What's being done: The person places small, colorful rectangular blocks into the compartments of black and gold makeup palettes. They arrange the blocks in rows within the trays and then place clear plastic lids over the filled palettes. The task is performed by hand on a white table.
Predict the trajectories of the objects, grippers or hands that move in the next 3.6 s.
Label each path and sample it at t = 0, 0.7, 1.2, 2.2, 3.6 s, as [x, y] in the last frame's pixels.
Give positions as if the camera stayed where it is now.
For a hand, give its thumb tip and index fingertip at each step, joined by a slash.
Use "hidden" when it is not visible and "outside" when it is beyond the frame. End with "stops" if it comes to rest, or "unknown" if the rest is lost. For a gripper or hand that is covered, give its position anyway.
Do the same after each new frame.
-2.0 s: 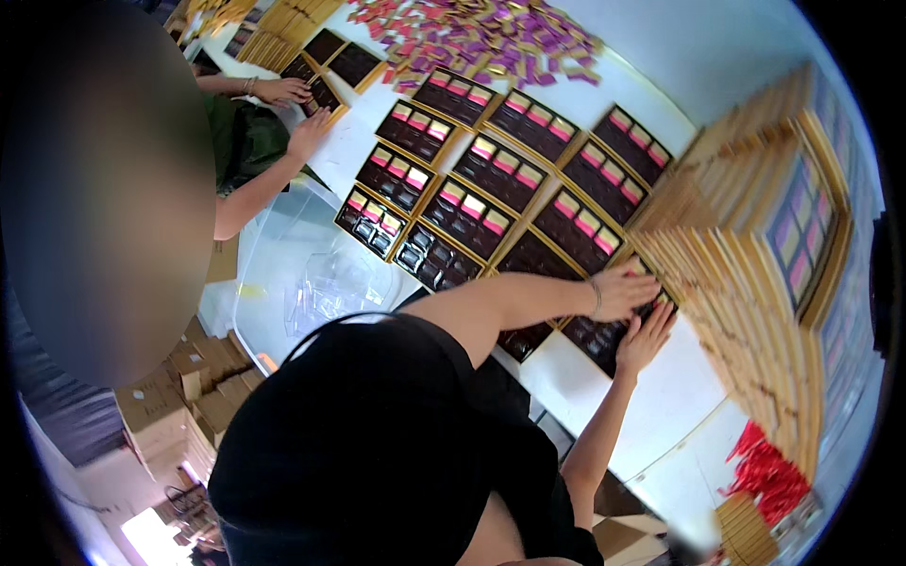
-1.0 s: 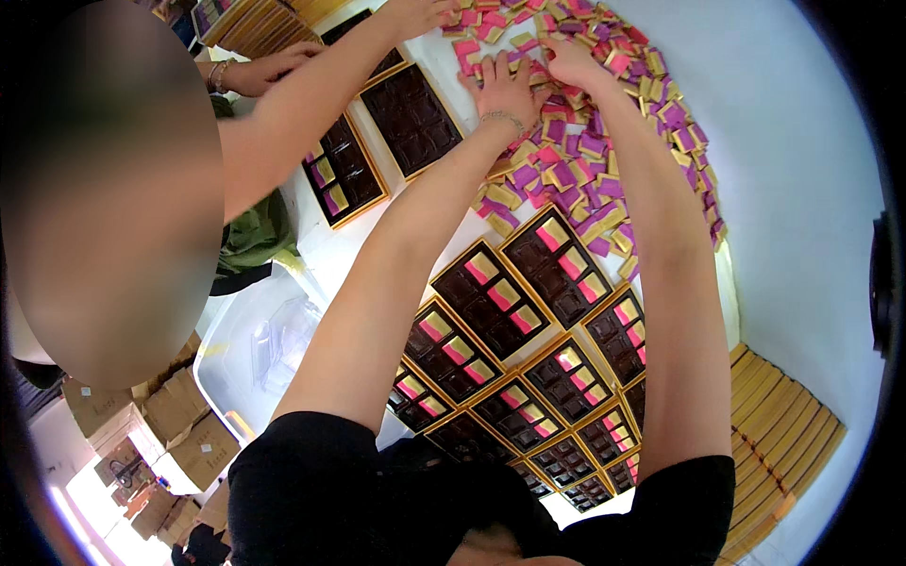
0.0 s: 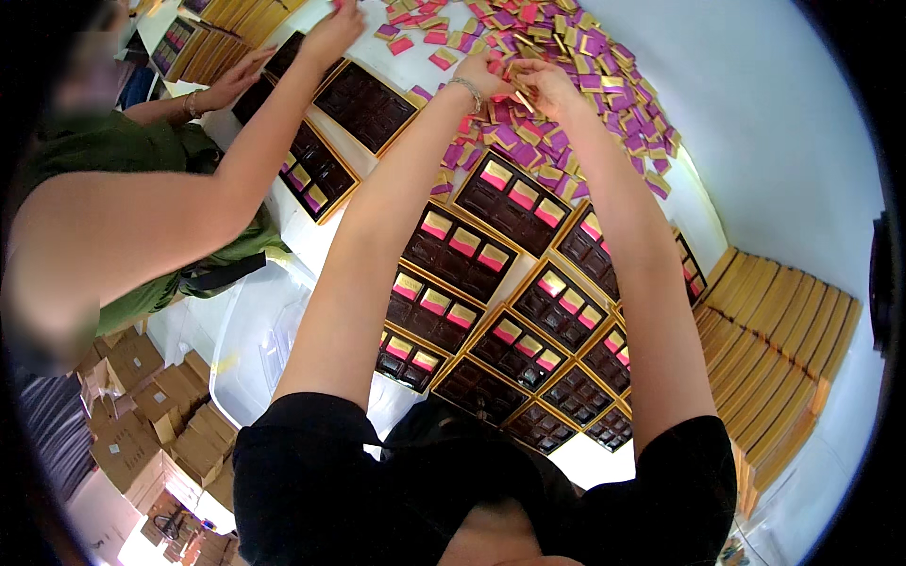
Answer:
pink and gold block: hidden [646, 374] [619, 420] [616, 424] [624, 445]
pink and gold block: hidden [657, 370] [632, 436] stops
left hand: [513, 91]/[503, 65] [631, 319]/[637, 323] [612, 397]/[614, 388] [600, 401]/[608, 394] [594, 388]/[603, 391]
right hand: [515, 67]/[509, 63] [659, 348]/[656, 335] [640, 419]/[636, 416] [641, 429]/[637, 418] [624, 418]/[625, 414]

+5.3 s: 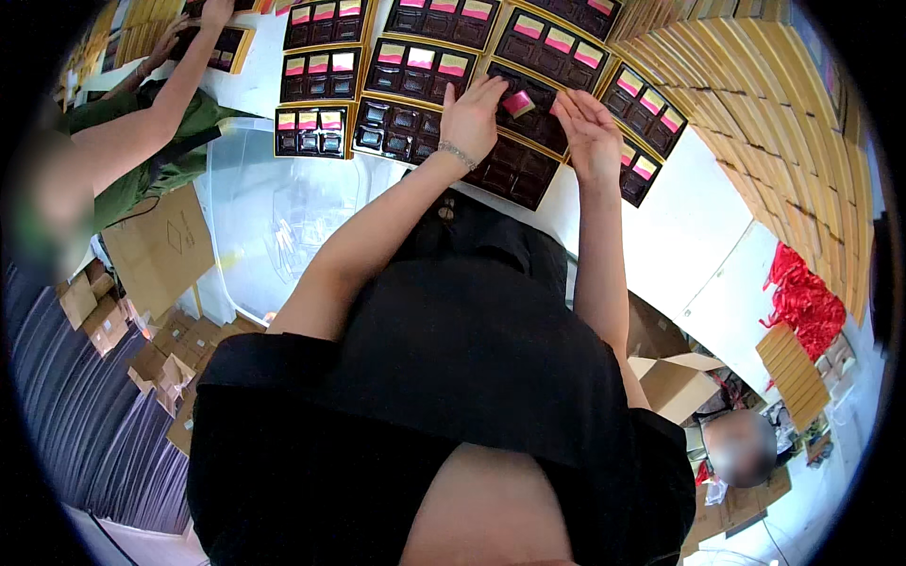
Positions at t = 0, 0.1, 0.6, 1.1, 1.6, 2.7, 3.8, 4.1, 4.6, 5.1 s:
pink and gold block: [518, 103] [513, 103] [511, 92] [536, 106] hidden hidden hidden hidden hidden [535, 95]
handful of pink and gold blocks: hidden hidden hidden hidden hidden hidden outside outside [378, 4] [470, 132]
handful of pink and gold blocks: hidden hidden hidden hidden hidden hidden hidden outside outside [543, 159]
left hand: [496, 107]/[506, 84] [494, 109]/[501, 85] [503, 80]/[507, 72] [532, 111]/[537, 89] [539, 149]/[550, 107] outside outside outside outside [469, 146]/[485, 136]
right hand: [576, 118]/[576, 96] [576, 117]/[576, 97] [575, 124]/[575, 113] [537, 137]/[560, 106] [537, 148]/[562, 114] outside outside outside outside [545, 164]/[549, 153]

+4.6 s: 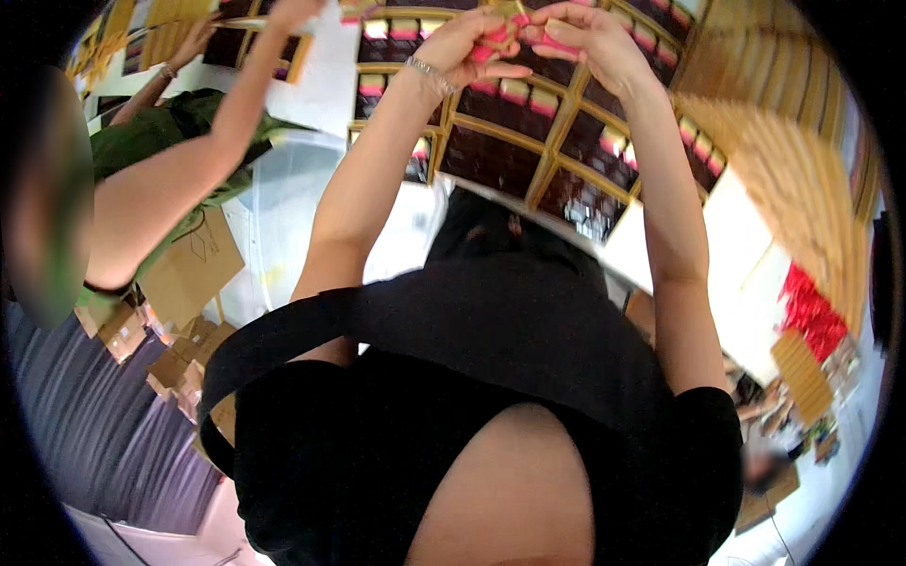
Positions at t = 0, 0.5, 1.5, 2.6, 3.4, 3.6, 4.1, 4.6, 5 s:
handful of pink and gold blocks: [493, 42] [557, 176] [553, 173] [578, 204] [563, 191] [563, 188] [545, 167] [530, 159] [516, 146]
handful of pink and gold blocks: [555, 40] [609, 199] [604, 206] [608, 212] [584, 196] [584, 195] [581, 189] hidden hidden
left hand: [500, 27]/[513, 29] [554, 188]/[570, 181] [554, 171]/[544, 160] [577, 214]/[590, 200] [564, 192]/[572, 186] [558, 184]/[571, 181] [555, 171]/[556, 154] [540, 153]/[535, 154] [519, 148]/[523, 138]
right hand: [545, 32]/[532, 25] [611, 205]/[615, 194] [598, 217]/[610, 204] [595, 221]/[611, 201] [589, 202]/[585, 192] [591, 201]/[586, 194] [589, 195]/[584, 174] [569, 136]/[590, 124] [566, 152]/[584, 124]

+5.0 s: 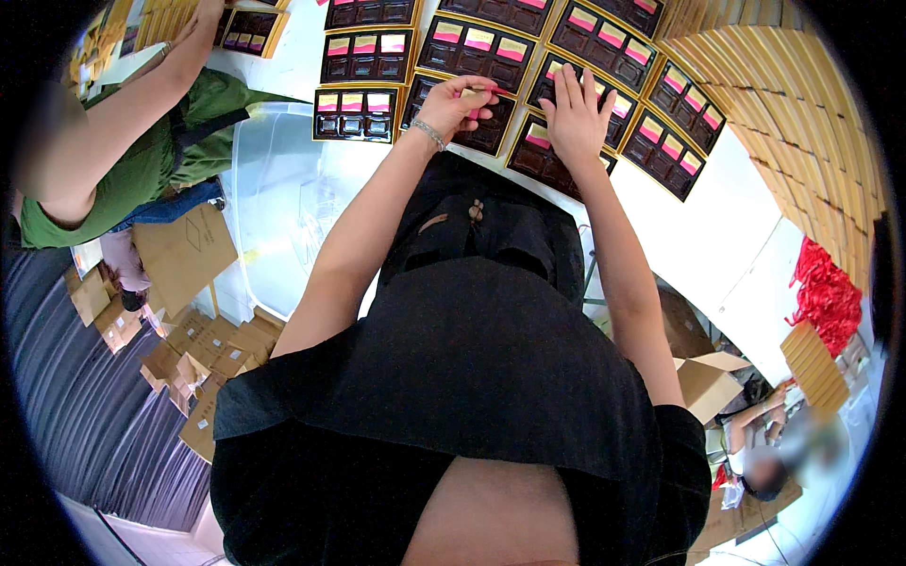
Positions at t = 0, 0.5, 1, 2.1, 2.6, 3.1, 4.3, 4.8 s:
handful of pink and gold blocks: [484, 92] [493, 97] [502, 102] [451, 126] [408, 84] [413, 88] [439, 91] hidden
left hand: [487, 93]/[492, 84] [498, 111]/[497, 99] [470, 131]/[502, 109] [444, 117]/[461, 102] [402, 91]/[410, 84] [418, 95]/[414, 73] [455, 146]/[470, 102] [461, 41]/[466, 1]
right hand: [542, 100]/[560, 71] [569, 113]/[589, 87] unknown

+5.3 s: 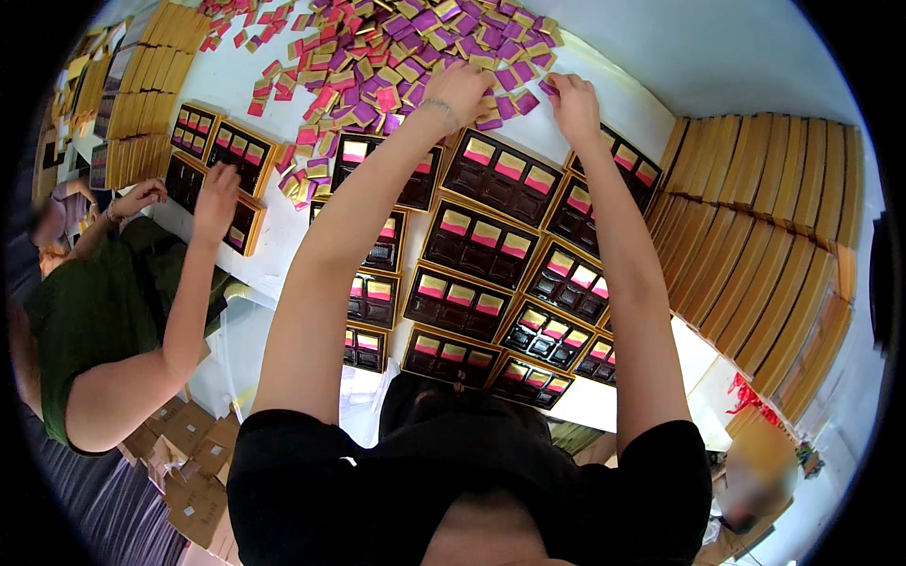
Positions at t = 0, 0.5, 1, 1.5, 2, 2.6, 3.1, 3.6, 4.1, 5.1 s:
purple and gold block: [549, 88] [595, 156] stops
purple and gold block: hidden hidden [553, 100] [609, 166] [633, 187] stops
purple and gold block: hidden hidden [550, 116] [597, 182] [542, 160] [471, 181] [463, 176] stops
purple and gold block: hidden hidden hidden hidden hidden hidden [495, 97] [496, 187] hidden hidden
purple and gold block: hidden hidden hidden hidden hidden [535, 133] [546, 121] [532, 201] [530, 199] [526, 194]
left hand: [481, 103]/[488, 84] [521, 85]/[529, 68] [541, 93]/[540, 87] [595, 168]/[595, 152] [524, 149]/[524, 127] [461, 169]/[448, 135] [487, 98]/[494, 80] [497, 187]/[490, 168] [489, 223]/[497, 185] [545, 184]/[553, 165]
right hand: [555, 97]/[551, 76] [590, 164]/[594, 143] [616, 194]/[623, 173] [616, 174]/[624, 162] [618, 193]/[628, 179] [541, 136]/[539, 120] [549, 117]/[548, 100] [533, 199]/[538, 190] [499, 231]/[521, 196] [594, 186]/[594, 175]

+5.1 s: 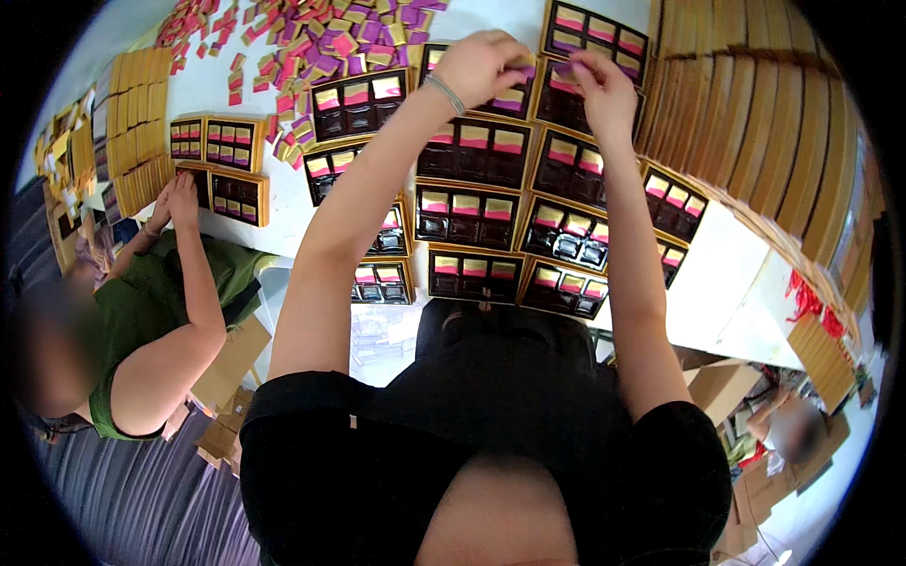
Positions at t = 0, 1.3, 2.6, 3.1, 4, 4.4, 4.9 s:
purple and gold block: [522, 65] [557, 98] [548, 72] [548, 72] [548, 72] hidden hidden
purple and gold block: [566, 69] [585, 107] [582, 76] [582, 76] [582, 76] [582, 76] hidden
purple and gold block: hidden hidden [623, 37] [615, 84] stops
purple and gold block: hidden hidden [528, 47] [554, 68] [446, 151] [456, 154] [453, 160]
left hand: [522, 76]/[524, 55] [550, 147]/[561, 106] [520, 42]/[518, 19] [556, 75]/[545, 53] [434, 150]/[417, 140] [431, 136]/[415, 125] [395, 29]/[385, 11]
right hand: [575, 67]/[572, 57] [580, 130]/[586, 112] [618, 36]/[622, 33] [619, 103]/[617, 88] [504, 138]/[489, 116] [454, 22]/[447, 6] [444, 6]/outside

